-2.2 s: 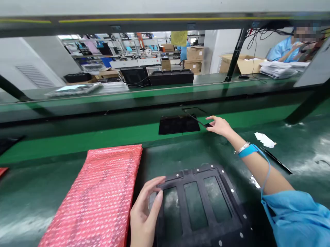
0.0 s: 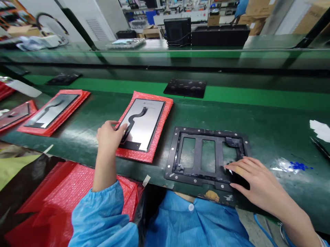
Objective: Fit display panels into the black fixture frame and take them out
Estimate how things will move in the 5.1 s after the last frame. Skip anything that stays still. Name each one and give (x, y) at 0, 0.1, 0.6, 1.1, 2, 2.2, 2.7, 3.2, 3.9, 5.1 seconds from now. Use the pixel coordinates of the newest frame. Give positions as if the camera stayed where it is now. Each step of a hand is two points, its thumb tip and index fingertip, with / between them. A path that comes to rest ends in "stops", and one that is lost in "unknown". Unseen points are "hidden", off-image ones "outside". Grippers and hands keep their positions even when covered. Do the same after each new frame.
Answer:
display panel with flex cable: (140, 124) (138, 123) (157, 139) (193, 149) (230, 160) (226, 161) (226, 159) (215, 157) (204, 156) (203, 155)
left hand: (125, 120)/(120, 125) (123, 117)/(122, 125) (146, 146)/(137, 133) (177, 152)/(180, 132) (181, 159)/(180, 139) (181, 159)/(181, 141) (184, 165)/(186, 147) (183, 162)/(185, 147) (244, 190)/(245, 176) (182, 121)/(177, 127)
right hand: (233, 178)/(224, 169) (231, 178)/(221, 169) (213, 175)/(203, 163) unknown

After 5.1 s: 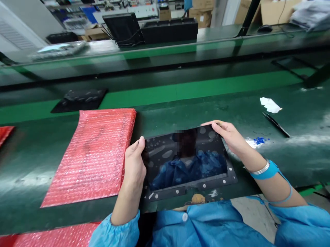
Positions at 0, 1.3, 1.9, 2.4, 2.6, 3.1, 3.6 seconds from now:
display panel with flex cable: (186, 158) (165, 89) stops
red bubble wrap sheet: (93, 154) (93, 154) (93, 154) (45, 195) (66, 246) stops
left hand: (146, 137)/(144, 143) (148, 113)/(144, 110) (142, 102)/(136, 95) (48, 201)/(34, 217) unknown

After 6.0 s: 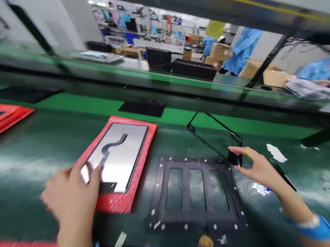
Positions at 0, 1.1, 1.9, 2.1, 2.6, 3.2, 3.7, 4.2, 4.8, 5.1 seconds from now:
display panel with flex cable: (114, 156) (103, 155) (217, 140) (238, 138) (219, 188) (210, 193) (210, 193) (208, 192) (197, 188) (195, 188)
thin black plastic bezel: (216, 137) (198, 197) (198, 202) (198, 202) hidden hidden hidden hidden hidden hidden
left hand: (100, 162)/(94, 161) (85, 171)/(65, 174) (163, 233)/(163, 188) (155, 201)/(155, 177) (170, 204)/(166, 176) (169, 204)/(171, 183) (170, 204)/(174, 187) (173, 207)/(174, 188) (235, 238)/(234, 209) (240, 235)/(236, 210)
right hand: (235, 165)/(227, 150) (230, 216)/(217, 202) unknown

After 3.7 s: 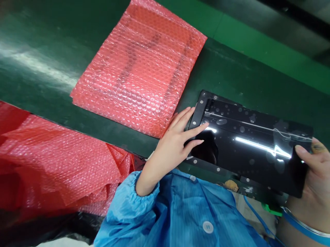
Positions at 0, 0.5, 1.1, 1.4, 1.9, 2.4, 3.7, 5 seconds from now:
display panel with flex cable: (253, 145) (249, 145) (207, 134) (197, 131) (194, 124) (193, 129) (199, 99) (204, 31)
left hand: (201, 140)/(209, 126) (204, 143)/(208, 126) (261, 188)/(273, 169) (260, 185)/(264, 167) (258, 127)/(257, 112) (278, 108)/(276, 102) (251, 69)/(222, 70) outside
right hand: (289, 145)/(303, 144) (290, 137)/(296, 145) (272, 122)/(289, 127) (265, 121)/(285, 125) (285, 116)/(286, 125) outside/(302, 135) outside/(308, 129) outside

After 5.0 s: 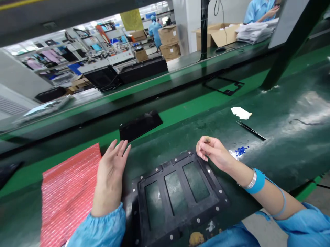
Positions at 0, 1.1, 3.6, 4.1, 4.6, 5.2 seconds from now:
display panel with flex cable: hidden (99, 199) (113, 191) (79, 198) (131, 215) (109, 231)
thin black plastic bezel: (223, 85) (223, 85) (164, 131) (182, 205) (170, 222) (177, 202)
red bubble wrap sheet: (68, 196) outside outside stops
left hand: (120, 146)/(116, 137) outside (70, 228)/(65, 230) outside outside outside
right hand: (199, 144)/(203, 149) (194, 164)/(199, 164) (185, 136)/(184, 128) (222, 207)/(208, 201) (203, 216)/(186, 209) (214, 217)/(199, 202)

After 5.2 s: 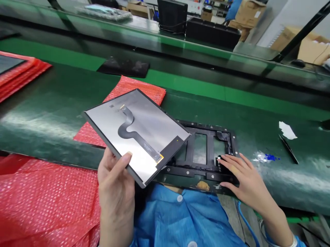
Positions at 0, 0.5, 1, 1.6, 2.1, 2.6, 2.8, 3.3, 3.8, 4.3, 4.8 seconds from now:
display panel with flex cable: (138, 134) (178, 143) (197, 149) (212, 153) (206, 151) (207, 150) (207, 150) (206, 151) (201, 148) (196, 149) (201, 146)
thin black plastic bezel: (199, 151) (215, 142) (215, 142) hidden hidden hidden hidden hidden hidden hidden hidden
left hand: (133, 150)/(124, 138) (172, 155)/(164, 139) (172, 160)/(175, 133) (173, 154)/(169, 132) (174, 157)/(174, 137) (174, 156)/(176, 140) (177, 158)/(178, 141) (176, 156)/(178, 141) (185, 158)/(191, 143) (231, 181)/(232, 168) (211, 138)/(211, 127)
right hand: (221, 178)/(216, 161) (212, 178)/(205, 166) unknown

